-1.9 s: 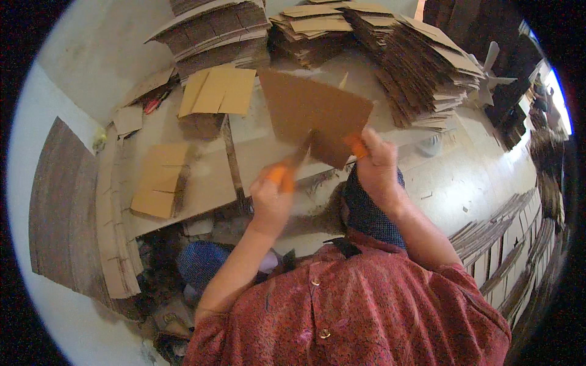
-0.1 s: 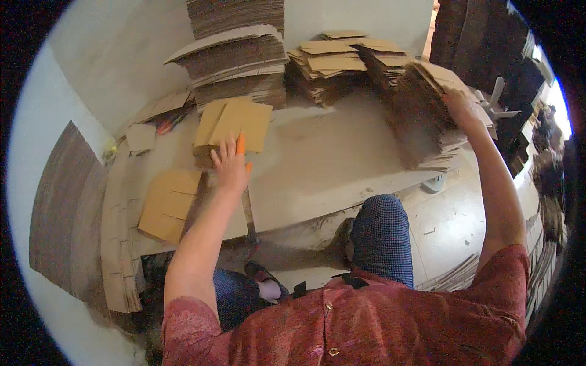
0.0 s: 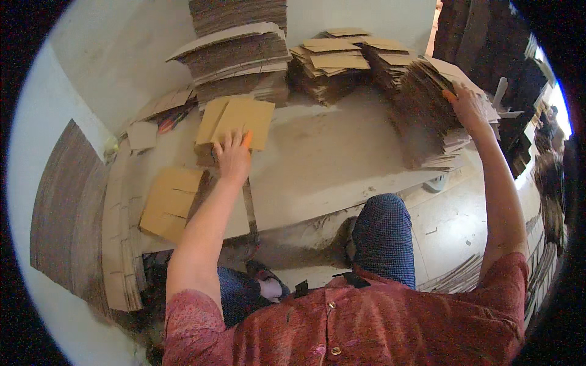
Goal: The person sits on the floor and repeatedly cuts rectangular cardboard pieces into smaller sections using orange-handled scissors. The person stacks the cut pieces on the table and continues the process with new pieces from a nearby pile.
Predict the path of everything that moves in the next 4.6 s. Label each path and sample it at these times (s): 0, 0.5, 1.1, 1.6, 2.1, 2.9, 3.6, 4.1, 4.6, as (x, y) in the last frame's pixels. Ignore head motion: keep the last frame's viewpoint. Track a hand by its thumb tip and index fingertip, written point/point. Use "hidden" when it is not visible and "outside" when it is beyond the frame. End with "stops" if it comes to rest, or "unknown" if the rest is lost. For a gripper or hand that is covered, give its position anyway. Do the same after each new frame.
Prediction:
single-slot cardboard sheet: (244, 123) (314, 183) (321, 188) (305, 167) (317, 185) (334, 151) (336, 181) (344, 160) (350, 139)
double-slot cardboard sheet: (170, 202) (170, 202) (171, 200) (199, 217) (296, 213) (314, 164) (309, 192) (329, 191) (327, 188)
single-slot cardboard sheet: hidden (228, 118) (228, 118) (228, 118) (228, 118) (233, 110) (371, 117) (333, 155) (334, 161)
left hand: (245, 151)/(244, 131) (304, 223)/(305, 205) (186, 196)/(182, 200) (234, 185)/(235, 180) (281, 181)/(277, 173) (223, 124)/(223, 116) (297, 195)/(289, 181) (304, 203)/(304, 199) (306, 201)/(306, 196)
right hand: (447, 91)/(455, 83) (343, 175)/(332, 177) (338, 208)/(338, 201) (318, 202)/(315, 189) (326, 203)/(336, 209) (341, 162)/(350, 150) (385, 148)/(381, 137) (357, 175)/(353, 172) (350, 186)/(347, 181)

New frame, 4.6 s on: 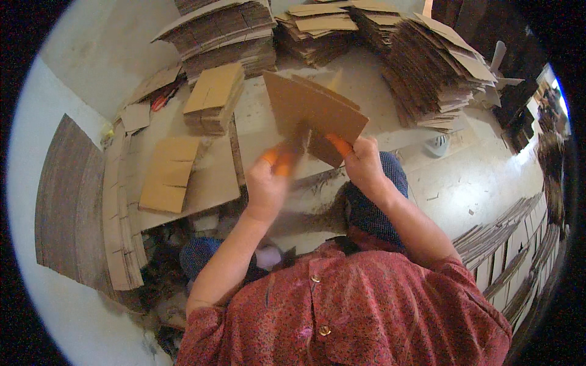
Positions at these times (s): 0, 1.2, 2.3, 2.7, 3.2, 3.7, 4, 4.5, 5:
single-slot cardboard sheet: (313, 115) (394, 25) (436, 25) (436, 25) (436, 25) (436, 25) (436, 25) hidden hidden
single-slot cardboard sheet: (213, 88) (213, 88) (213, 87) (215, 84) (217, 84) (251, 106) (276, 128) (210, 93) (216, 89)
left hand: (288, 158)/(288, 154) (319, 178)/(314, 151) (222, 106)/(217, 97) (218, 100)/(217, 97) (218, 97)/(217, 94) (256, 142)/(261, 130) (271, 161)/(277, 146) (230, 116)/(226, 101) (230, 113)/(229, 106)
right hand: (333, 141)/(329, 136) (432, 91)/(429, 55) (352, 151)/(353, 135) (309, 159)/(307, 154) (309, 164)/(306, 166) (314, 140)/(303, 147) (313, 129)/(300, 136) (343, 169)/(344, 164) (327, 201)/(319, 218)

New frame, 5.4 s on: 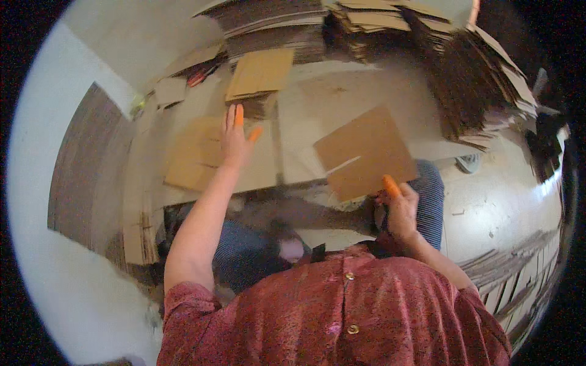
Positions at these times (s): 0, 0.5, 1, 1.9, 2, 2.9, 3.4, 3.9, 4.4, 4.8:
single-slot cardboard sheet: (364, 153) (345, 138) (334, 134) (352, 104) (352, 104) (372, 97) (383, 94) (380, 111) hidden hidden
single-slot cardboard sheet: (261, 73) (261, 73) (261, 73) (260, 68) (274, 53) (390, 71) (365, 114) (351, 143) (382, 123) hidden
double-slot cardboard sheet: (195, 153) (207, 152) (305, 176) (336, 124) (336, 124) (339, 142) (338, 145) (356, 119) hidden hidden
left hand: (253, 125)/(236, 108) (221, 149)/(217, 151) (308, 148)/(305, 152) (261, 80)/(261, 67) (271, 78)/(274, 62) (325, 160)/(325, 147) (324, 159)/(327, 147) (326, 166)/(321, 134) (375, 211)/(389, 160) (332, 164)/(324, 137)
right hand: (385, 180)/(381, 188) (362, 171)/(365, 168) (351, 157)/(361, 163) (376, 100)/(387, 89) (382, 84)/(384, 75) (407, 116)/(409, 113) (376, 146)/(375, 140) (382, 158)/(389, 144) (385, 159)/(385, 141) (510, 42)/(496, 13)

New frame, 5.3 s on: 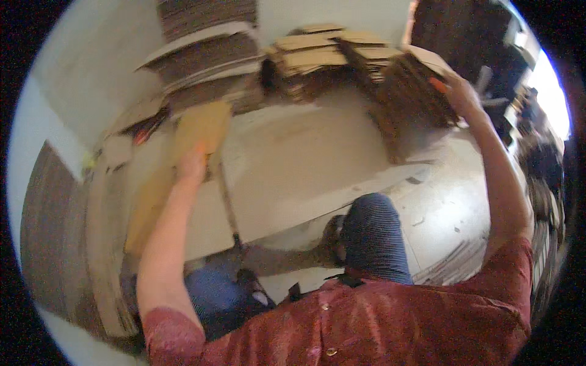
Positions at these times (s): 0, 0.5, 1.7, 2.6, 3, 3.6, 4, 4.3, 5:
single-slot cardboard sheet: (201, 131) (202, 124) (280, 174) (312, 156) stops
double-slot cardboard sheet: (146, 212) (146, 212) (172, 229) (298, 179) (306, 169) (306, 169) (300, 185) (309, 190) (322, 157)
single-slot cardboard sheet: hidden hidden (193, 137) (201, 128) (212, 103) (244, 115) (362, 104) (330, 145) (321, 185)
left hand: (201, 149)/(197, 141) (190, 141)/(190, 128) (187, 206)/(185, 202) (201, 150)/(195, 137) (198, 129)/(201, 118) (235, 155)/(230, 130) (301, 210)/(292, 190) (296, 212)/(296, 198) (310, 210)/(294, 183)
right hand: (431, 80)/(439, 72) (406, 112)/(413, 92) (296, 207)/(291, 189) (319, 181)/(322, 177) (357, 124)/(352, 111) (328, 116)/(309, 121) (390, 137)/(383, 124) (354, 175)/(348, 169) (343, 201)/(354, 176)

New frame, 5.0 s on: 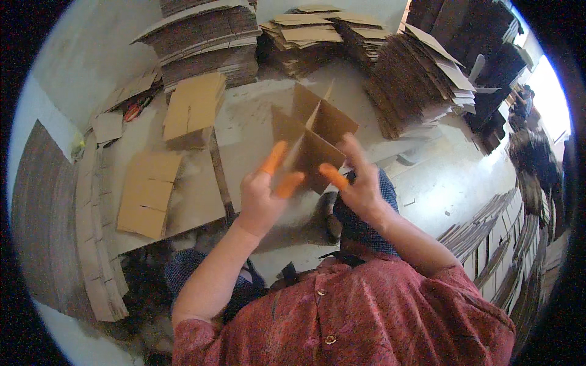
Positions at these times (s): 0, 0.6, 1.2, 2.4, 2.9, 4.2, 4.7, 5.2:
single-slot cardboard sheet: (308, 148) (337, 121) (452, 56) hidden hidden hidden hidden hidden
single-slot cardboard sheet: (193, 105) (193, 105) (193, 105) (280, 158) (356, 138) stops
tall stack of folded cardboard dividers: (418, 84) (418, 84) (418, 84) (431, 100) (422, 93) (412, 84) (404, 85) (404, 85)
small bundle of folded cardboard dividers: hidden hidden hidden hidden (450, 59) (450, 59) (450, 59) (436, 47)
left hand: (296, 174)/(282, 148) (329, 187)/(333, 150) (292, 169)/(290, 151) (273, 181)/(283, 159) (404, 97)/(430, 84) (421, 67)/(420, 46) (378, 89)/(375, 72) (315, 168)/(318, 164)
right hand: (331, 169)/(343, 144) (348, 136)/(345, 122) (441, 70)/(446, 62) (471, 135)/(469, 130) (459, 113)/(465, 110) (438, 98)/(440, 106) (461, 111)/(468, 107) (450, 72)/(443, 39)

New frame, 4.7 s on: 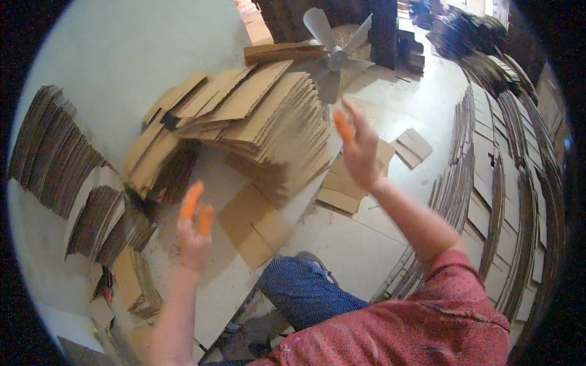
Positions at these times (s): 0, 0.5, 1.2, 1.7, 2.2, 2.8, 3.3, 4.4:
single-slot cardboard sheet: (255, 225) (255, 225) (255, 225) (255, 225) (255, 225) (255, 225) (255, 225) (240, 267)
small bundle of folded cardboard dividers: (284, 52) (270, 49) (270, 55) (272, 62) (248, 29) (238, 103) (237, 82) (237, 82)
left hand: (210, 208)/(200, 186) (237, 285)/(238, 277) (222, 60)/(208, 39) (258, 61)/(260, 56) (232, 28)/(237, 21) (207, 204)/(198, 188) (257, 276)/(247, 261) (182, 347)/(161, 346)
right hand: (335, 118)/(344, 98) (304, 64)/(269, 33) (294, 59)/(286, 57) (297, 60)/(284, 56) (272, 30)/(251, 20) (275, 91)/(242, 88) (298, 248)/(295, 245) (241, 308)/(240, 303)

